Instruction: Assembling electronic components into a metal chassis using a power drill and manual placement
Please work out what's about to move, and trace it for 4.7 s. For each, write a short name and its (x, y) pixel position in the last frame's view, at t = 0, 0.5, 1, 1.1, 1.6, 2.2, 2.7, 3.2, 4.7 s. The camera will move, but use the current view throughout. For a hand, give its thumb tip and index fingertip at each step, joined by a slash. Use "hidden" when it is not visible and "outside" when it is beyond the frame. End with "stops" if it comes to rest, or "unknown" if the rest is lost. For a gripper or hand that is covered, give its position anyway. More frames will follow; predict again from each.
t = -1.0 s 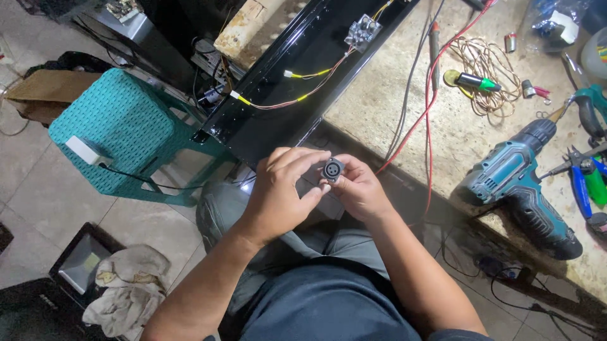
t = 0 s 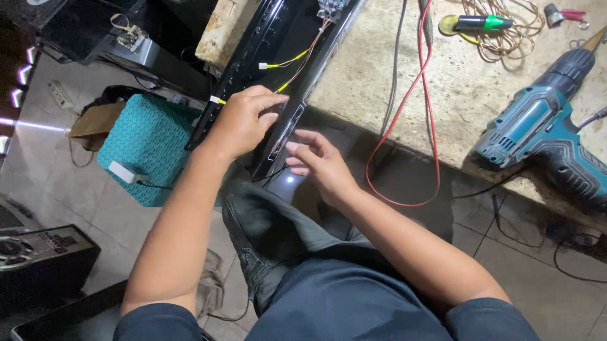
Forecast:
left hand: (273, 118)/(284, 102) (276, 113)/(285, 99) (282, 112)/(283, 100) (283, 114)/(284, 100) (277, 113)/(282, 100) (278, 109)/(286, 101) (280, 109)/(287, 104) (286, 114)/(291, 104) (284, 114)/(288, 107)
right hand: (289, 146)/(297, 134) (265, 144)/(286, 120) (264, 144)/(282, 122) (264, 144)/(282, 123) (266, 145)/(283, 124) (266, 144)/(283, 126) (266, 144)/(281, 128) (269, 141)/(282, 126) (272, 140)/(283, 127)

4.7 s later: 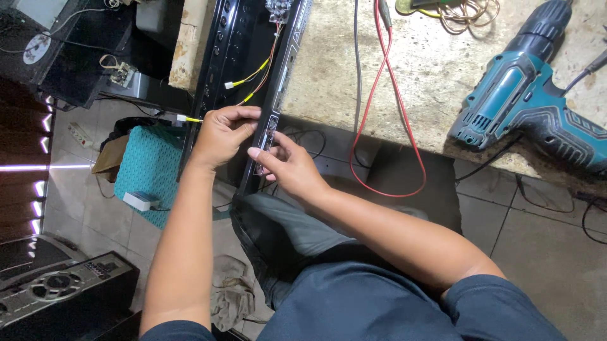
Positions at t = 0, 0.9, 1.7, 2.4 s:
round black XLR socket connector: hidden (249, 108) (341, 110) (394, 51)
left hand: (259, 124)/(261, 117) (245, 115)/(242, 103) (338, 119)/(333, 112) (380, 43)/(375, 52)
right hand: (250, 153)/(262, 137) (275, 145)/(278, 135) (471, 131)/(491, 86) (476, 123)/(487, 79)

